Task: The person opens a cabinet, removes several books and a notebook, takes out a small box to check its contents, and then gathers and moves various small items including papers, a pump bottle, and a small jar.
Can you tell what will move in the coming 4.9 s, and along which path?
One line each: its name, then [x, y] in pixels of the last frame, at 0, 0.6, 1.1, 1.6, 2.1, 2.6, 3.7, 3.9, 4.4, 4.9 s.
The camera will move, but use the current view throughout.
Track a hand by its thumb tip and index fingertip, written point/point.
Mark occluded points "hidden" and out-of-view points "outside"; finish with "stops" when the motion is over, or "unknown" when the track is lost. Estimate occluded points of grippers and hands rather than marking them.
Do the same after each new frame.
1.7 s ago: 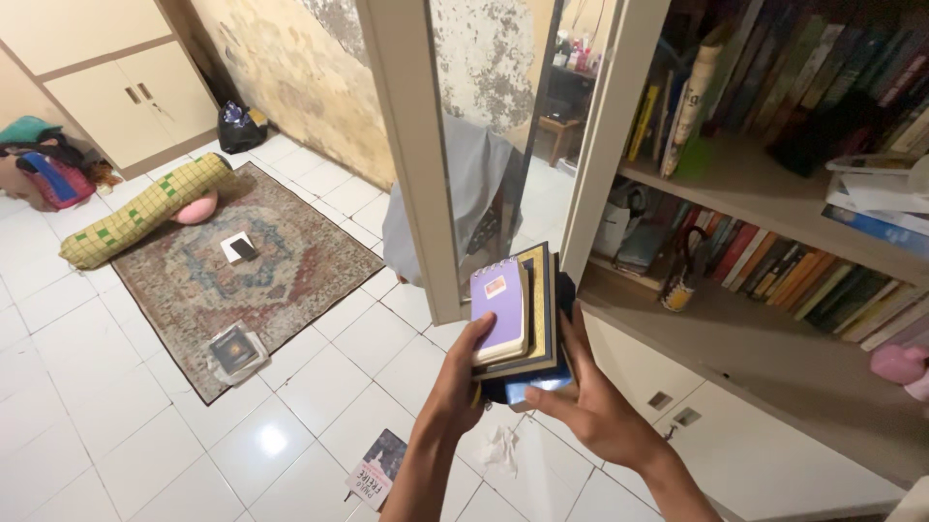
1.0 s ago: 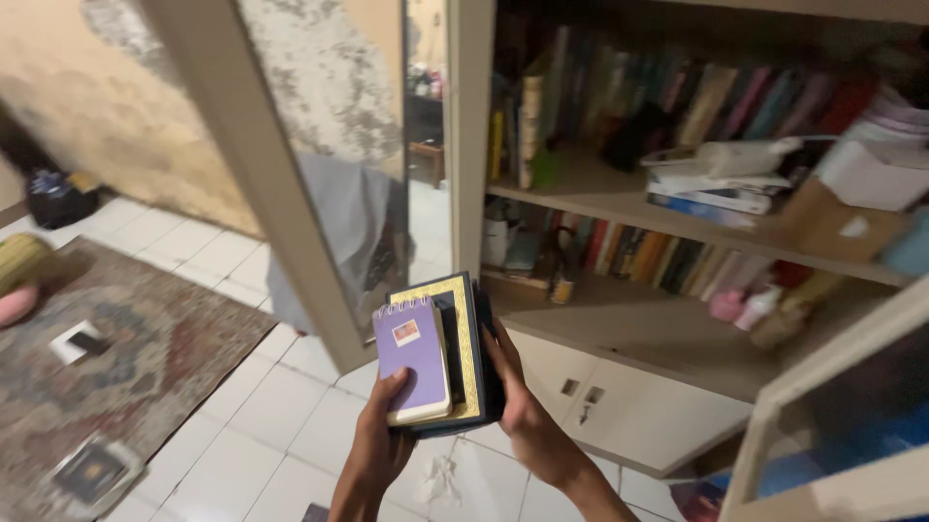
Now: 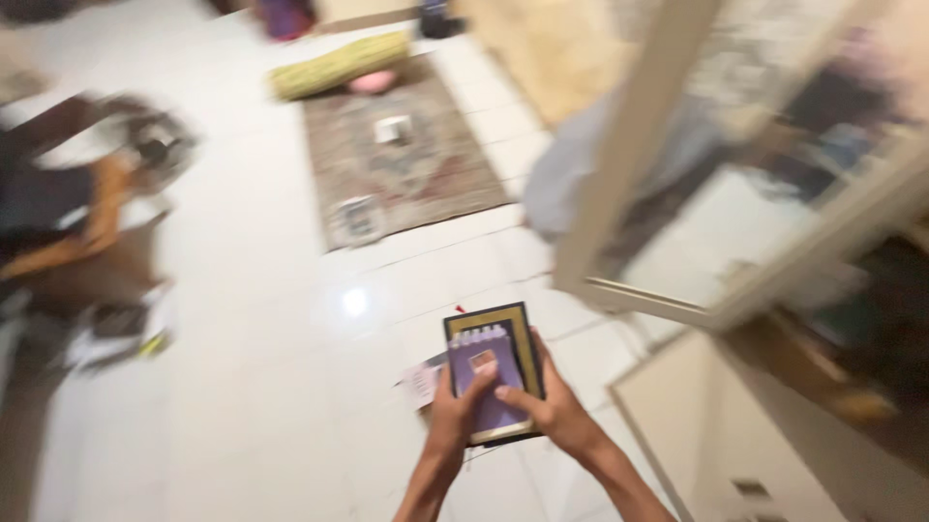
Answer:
stack of books with purple spiral notebook: [491, 374] [306, 385] [228, 311] [140, 305] [57, 261] [9, 243] outside outside hidden hidden
left hand: [490, 369]/[483, 353] [294, 379]/[291, 369] [207, 305]/[221, 312] [134, 299]/[130, 314] [56, 260]/[51, 272] [11, 241]/[10, 248] outside outside [22, 87]/[59, 78] [164, 194]/[180, 174]
right hand: [500, 392]/[524, 326] [322, 399]/[348, 349] [235, 314]/[266, 287] [147, 302]/[164, 285] [62, 257]/[84, 250] [18, 241]/[36, 240] [19, 176]/[28, 165] [26, 150]/[33, 134] [129, 128]/[155, 124] [214, 293]/[250, 280]

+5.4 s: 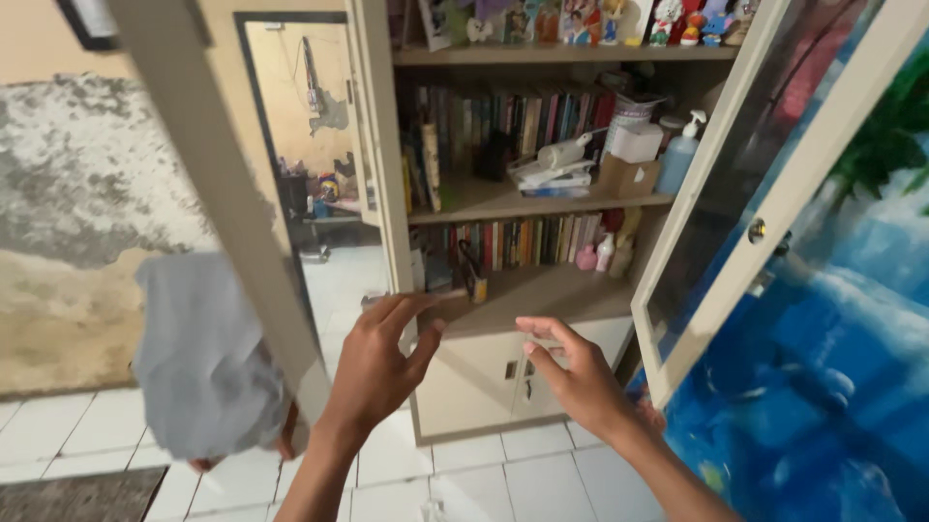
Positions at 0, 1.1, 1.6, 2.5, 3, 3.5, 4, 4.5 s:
white water pump dispenser with tube: [562, 152] [563, 158] [563, 147] [552, 139] [518, 218] outside hidden hidden
left hand: [438, 323]/[432, 295] [561, 184]/[540, 174] [547, 182]/[539, 157] [532, 181]/[505, 153] [515, 258]/[468, 242] outside unknown
right hand: [527, 349]/[519, 326] [581, 205]/[574, 199] [566, 191]/[559, 190] [546, 173]/[568, 150] [512, 257]/[455, 257] outside unknown

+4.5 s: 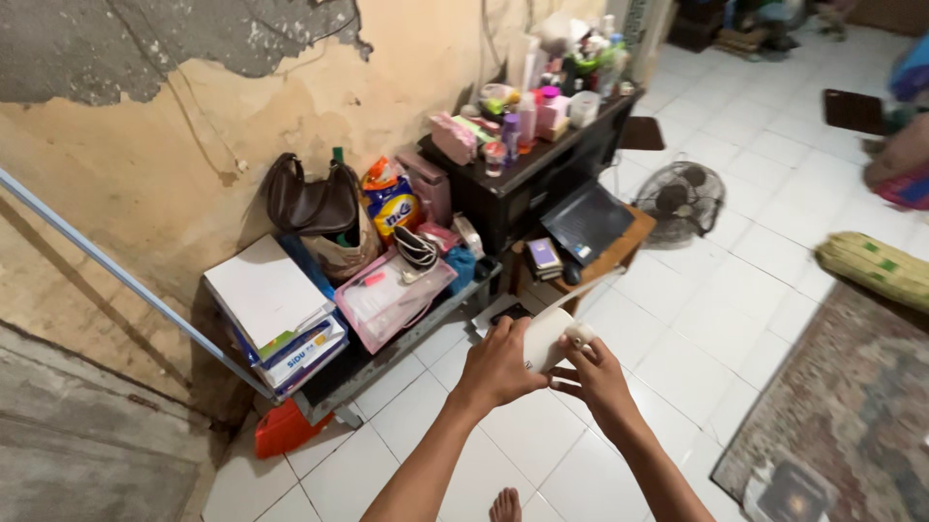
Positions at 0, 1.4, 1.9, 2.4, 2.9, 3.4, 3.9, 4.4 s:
white water pump dispenser with tube: [549, 338] [478, 119] [473, 109] [487, 128] [541, 206] [414, 259] [374, 280] [375, 283]
left hand: [548, 385]/[526, 322] [491, 135]/[467, 121] [483, 125]/[463, 118] [491, 141]/[479, 114] [533, 228]/[529, 188] [418, 285]/[403, 255] [388, 298]/[363, 275] [403, 311]/[395, 289]
right hand: [566, 341]/[560, 339] [516, 168]/[510, 178] [501, 172]/[497, 177] [513, 153]/[510, 164] [560, 220]/[545, 237] [441, 283]/[444, 284] [406, 320]/[409, 323] [421, 292]/[426, 294]

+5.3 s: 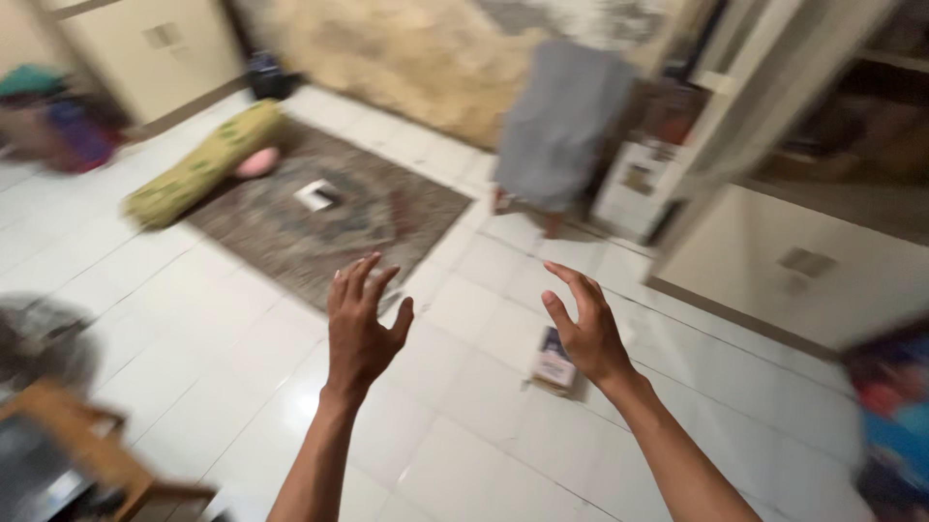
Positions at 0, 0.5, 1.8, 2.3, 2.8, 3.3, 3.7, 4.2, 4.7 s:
small black cloth pouch: hidden outside outside [910, 42] outside outside outside [801, 168] [648, 251]
left hand: [410, 302]/[398, 268] [718, 169]/[743, 173] outside [901, 59]/[893, 34] outside outside [922, 109]/[928, 93] [782, 175]/[782, 167] [637, 258]/[636, 258]
right hand: [544, 293]/[547, 264] outside outside outside outside [915, 80]/[900, 70] [888, 135]/[869, 126] [776, 186]/[768, 178] [645, 255]/[642, 254]

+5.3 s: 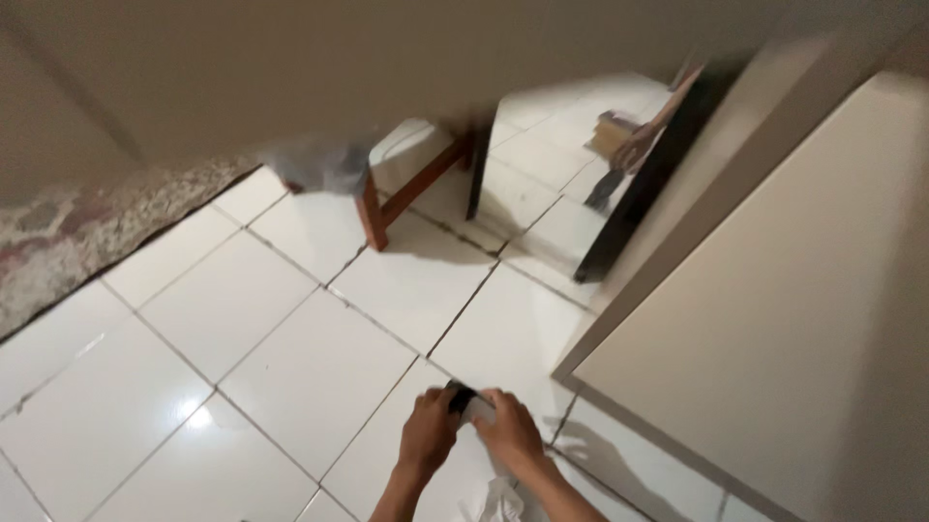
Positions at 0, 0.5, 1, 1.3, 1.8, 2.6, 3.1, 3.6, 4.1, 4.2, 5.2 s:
small black cloth pouch: [462, 397] [466, 376] [466, 376] [466, 376] hidden hidden hidden hidden hidden hidden hidden
left hand: [456, 412]/[453, 398] [588, 336]/[589, 314] unknown
right hand: [476, 420]/[483, 397] [613, 337]/[614, 304] unknown

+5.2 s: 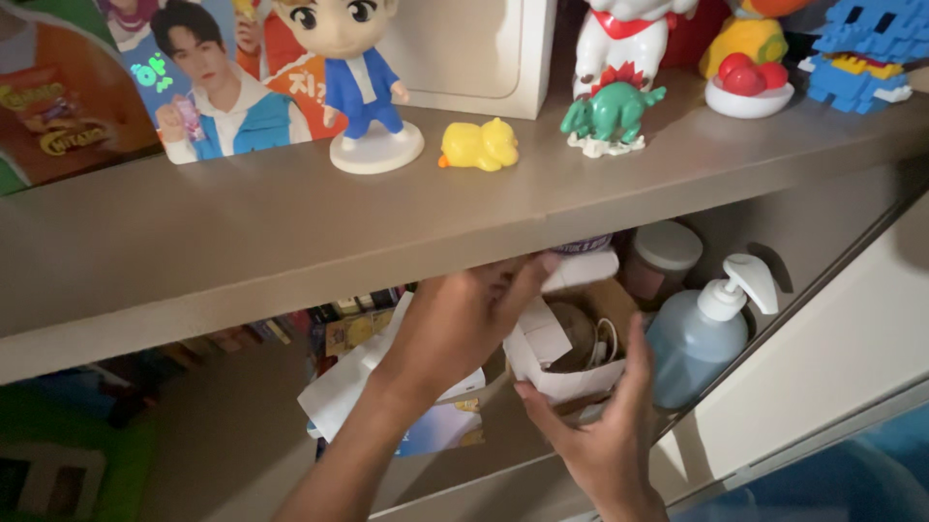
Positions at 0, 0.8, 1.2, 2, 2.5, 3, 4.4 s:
small white cardboard box: [569, 341] [565, 361] [572, 352] [554, 345] [563, 356] [561, 360] [572, 348]
clear glass ball: [570, 334] [570, 334] [551, 321] [522, 302] [520, 307] [521, 309] [571, 329]
left hand: [545, 283]/[534, 281] [487, 394]/[472, 372] [554, 376]/[528, 303] [529, 327]/[517, 281] [531, 351]/[525, 294] [539, 369]/[518, 286] [544, 360]/[582, 303]
right hand: [523, 389]/[635, 318] [526, 402]/[636, 374] [532, 388]/[639, 362] [511, 377]/[602, 329] [519, 391]/[611, 370] [521, 390]/[614, 375] [517, 374]/[614, 357]

